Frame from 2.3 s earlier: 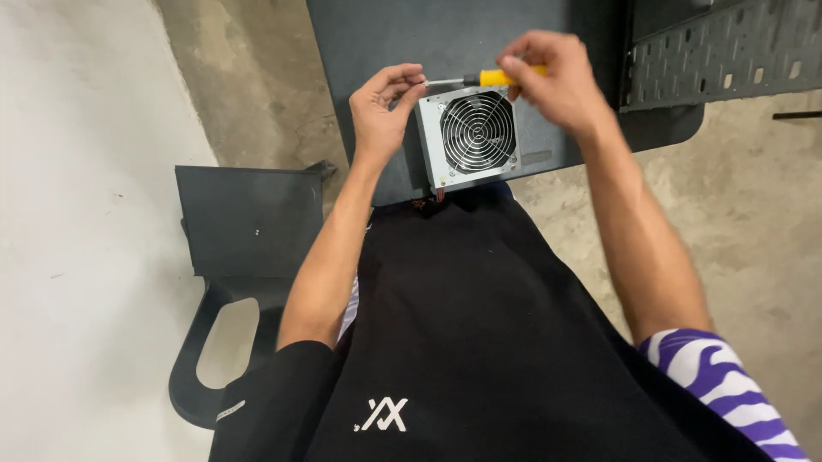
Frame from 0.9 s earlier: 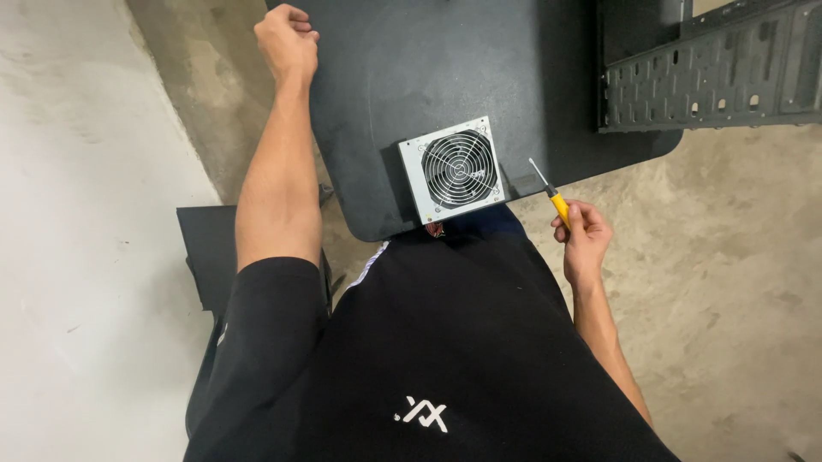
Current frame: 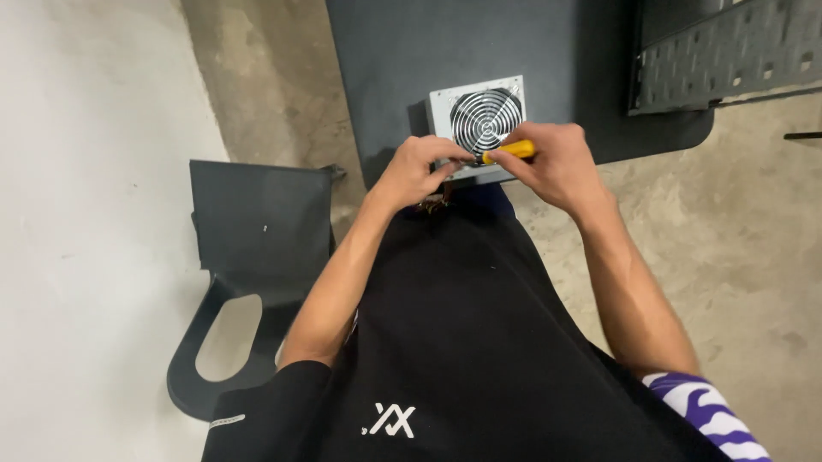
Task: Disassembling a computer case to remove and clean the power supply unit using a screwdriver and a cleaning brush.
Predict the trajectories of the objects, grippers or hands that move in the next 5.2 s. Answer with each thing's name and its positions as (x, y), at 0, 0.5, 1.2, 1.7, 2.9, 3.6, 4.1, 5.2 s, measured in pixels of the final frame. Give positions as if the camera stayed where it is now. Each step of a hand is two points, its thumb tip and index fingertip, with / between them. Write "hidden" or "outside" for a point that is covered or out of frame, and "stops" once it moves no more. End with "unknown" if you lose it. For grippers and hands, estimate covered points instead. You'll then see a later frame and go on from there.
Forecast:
yellow-handled screwdriver: (496, 154) (476, 167) hidden hidden hidden (455, 180) hidden hidden
left hand: (455, 163)/(475, 155) (458, 175)/(467, 172) (453, 177)/(445, 180) (446, 190)/(455, 187) (455, 185)/(453, 183) (449, 186)/(450, 177) stops
right hand: (493, 155)/(505, 148) (468, 175)/(473, 165) (450, 181)/(467, 173) (455, 169)/(471, 158) (452, 190)/(448, 176) (459, 177)/(464, 171) (456, 183)/(457, 176) (453, 193)/(451, 180)

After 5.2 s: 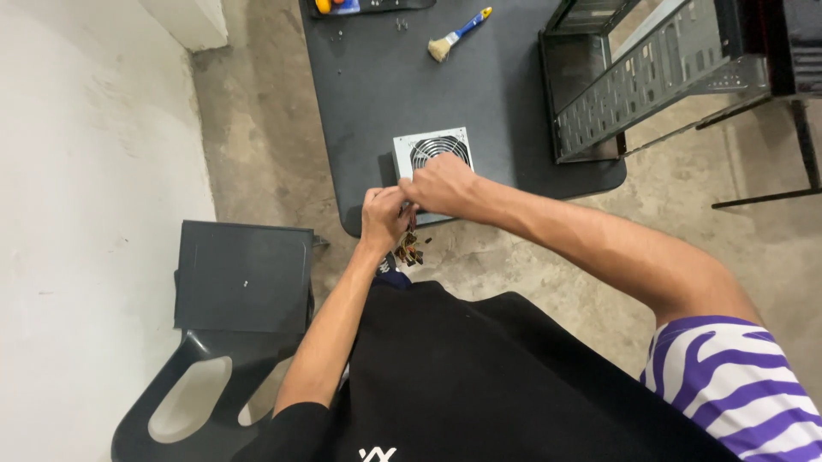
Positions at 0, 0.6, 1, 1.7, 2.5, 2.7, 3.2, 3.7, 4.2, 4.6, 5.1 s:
yellow-handled screwdriver: hidden hidden hidden (424, 163) (512, 214) (515, 216) (505, 201) (503, 169) (499, 169) (495, 166) (486, 183)
left hand: (411, 206)/(408, 203) (414, 207)/(409, 203) (412, 206)/(407, 207) (409, 182)/(398, 171) (336, 83)/(335, 64) (335, 80)/(329, 55) (336, 83)/(327, 58) (385, 112)/(388, 96) (480, 183)/(490, 178) stops
right hand: (412, 198)/(410, 189) (415, 197)/(405, 188) (411, 195)/(407, 191) (426, 163)/(423, 146) (527, 215)/(528, 213) (529, 219)/(530, 219) (519, 202)/(521, 201) (511, 171)/(517, 167) (495, 168)/(499, 162) (486, 169)/(497, 162) (469, 174)/(499, 171)

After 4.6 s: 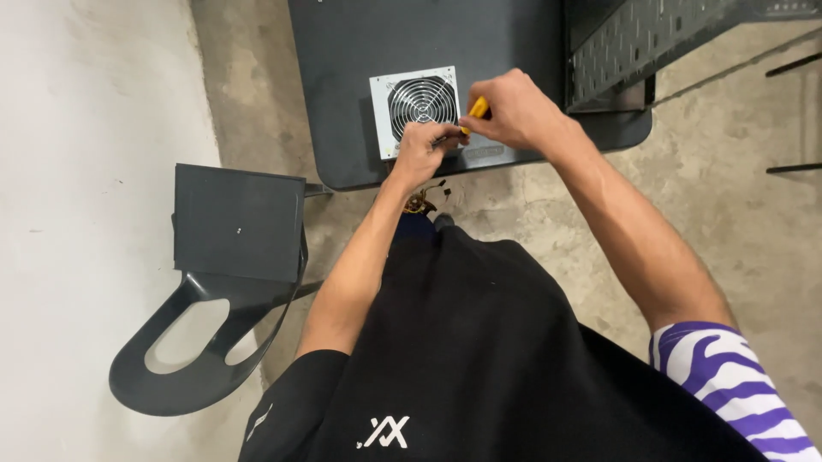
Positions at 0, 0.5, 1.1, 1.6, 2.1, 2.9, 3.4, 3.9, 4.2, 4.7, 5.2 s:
yellow-handled screwdriver: (473, 117) (463, 136) hidden hidden hidden hidden (487, 103) (369, 3) outside outside (338, 1)
left hand: (462, 138)/(468, 135) (462, 143)/(465, 137) (455, 145)/(459, 127) (474, 147)/(459, 119) (468, 150)/(450, 132) (457, 145)/(453, 139) (449, 123)/(448, 120) (362, 13)/(355, 16) outside (320, 4)/outside (319, 6)/(308, 5)
right hand: (461, 120)/(476, 112) (443, 125)/(479, 123) (442, 126)/(470, 121) (459, 131)/(467, 128) (463, 138)/(451, 124) (465, 124)/(464, 121) (497, 107)/(497, 90) (350, 13)/outside outside outside (333, 4)/(336, 2)

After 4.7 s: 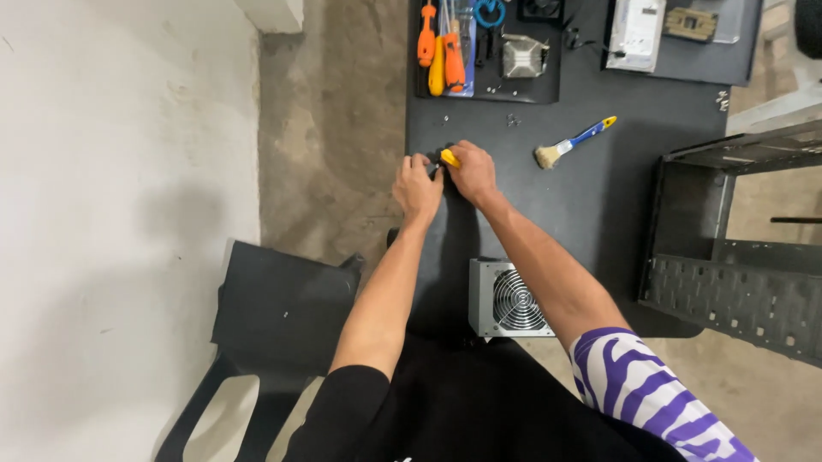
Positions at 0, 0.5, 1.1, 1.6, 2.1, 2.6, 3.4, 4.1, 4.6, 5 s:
yellow-handled screwdriver: (451, 158) (450, 159) (562, 209) (558, 332) (560, 310) (533, 287) (512, 275) hidden hidden hidden
left hand: (440, 170)/(425, 165) (436, 168)/(427, 166) (439, 212)/(434, 208) (507, 322)/(474, 289) (499, 310)/(506, 278) (485, 284)/(503, 266) (497, 280)/(510, 277) (507, 288)/(512, 281) (501, 276)/(508, 267) (512, 285)/(509, 275)
right hand: (445, 160)/(448, 158) (445, 161)/(448, 159) (546, 211)/(549, 211) (542, 321)/(545, 306) (558, 304)/(566, 299) (531, 278)/(538, 277) (493, 268)/(532, 264) (509, 275)/(501, 268) (491, 287)/(517, 268) (505, 277)/(510, 269)

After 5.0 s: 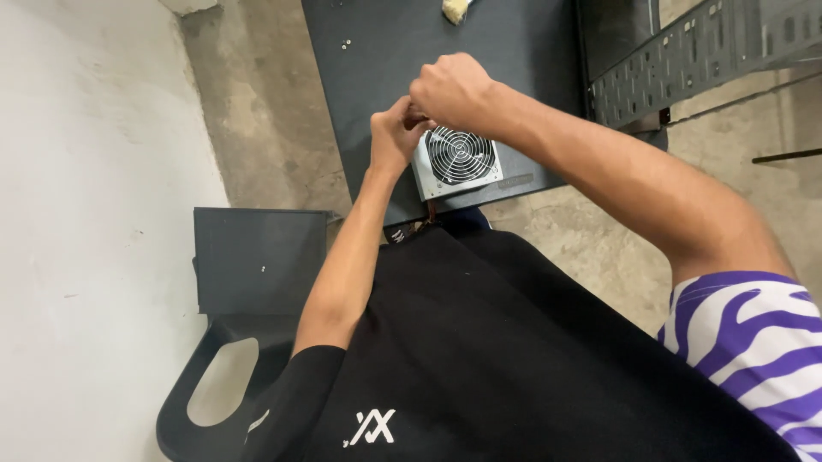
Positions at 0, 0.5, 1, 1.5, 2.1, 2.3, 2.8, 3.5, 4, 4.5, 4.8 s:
yellow-handled screwdriver: hidden hidden (475, 88) (550, 160) (546, 114) (518, 92) (507, 86) (490, 94) stops
small silver screw: hidden hidden (420, 87) (408, 59) (396, 30) stops
left hand: (434, 120)/(427, 108) (421, 129)/(425, 108) (416, 85)/(405, 71) (390, 37)/(395, 28) (434, 37)/(433, 13) (480, 99)/(496, 93) (472, 97)/(492, 96) (488, 106)/(486, 103) (486, 103)/(493, 86) (490, 107)/(491, 106) (482, 112)/(493, 80)
right hand: (425, 114)/(427, 104) (425, 114)/(429, 96) (484, 86)/(488, 79) (560, 164)/(560, 161) (549, 120)/(563, 110) (523, 99)/(530, 85) (513, 86)/(517, 72) (486, 91)/(497, 83) (488, 93)/(489, 76) (483, 82)/(502, 84) (499, 79)/(500, 83)

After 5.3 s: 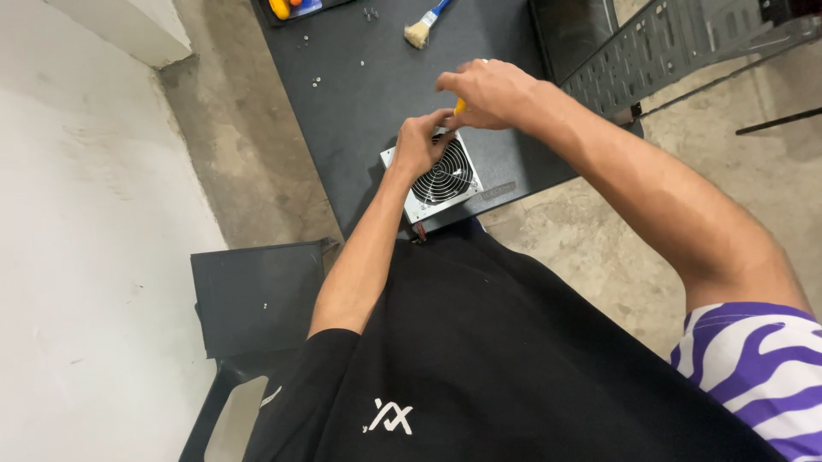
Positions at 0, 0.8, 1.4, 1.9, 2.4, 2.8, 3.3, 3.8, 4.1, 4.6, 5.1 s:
yellow-handled screwdriver: (460, 107) (465, 117) (477, 116) (523, 131) (514, 131) (455, 138) (430, 188) (430, 179) (423, 154) (409, 127) (408, 137)
silver power supply unit with fan grille: (432, 175) (432, 175) (432, 175) (432, 175) (432, 175) (432, 175) (426, 172) (428, 165) (425, 143) (413, 118) (410, 119)
left hand: (449, 136)/(459, 110) (451, 134)/(455, 116) (412, 92)/(402, 77) (362, 61)/(374, 50) (363, 69)/(369, 51) (415, 146)/(427, 131) (420, 202)/(429, 193) (430, 215)/(425, 184) (425, 190)/(419, 161) (409, 166)/(407, 142) (407, 164)/(407, 143)
right hand: (460, 104)/(451, 94) (471, 112)/(449, 98) (489, 124)/(491, 116) (530, 137)/(532, 132) (522, 136)/(527, 127) (461, 139)/(466, 126) (425, 195)/(424, 184) (423, 189)/(423, 178) (417, 164)/(416, 153) (402, 137)/(405, 129) (404, 147)/(402, 138)

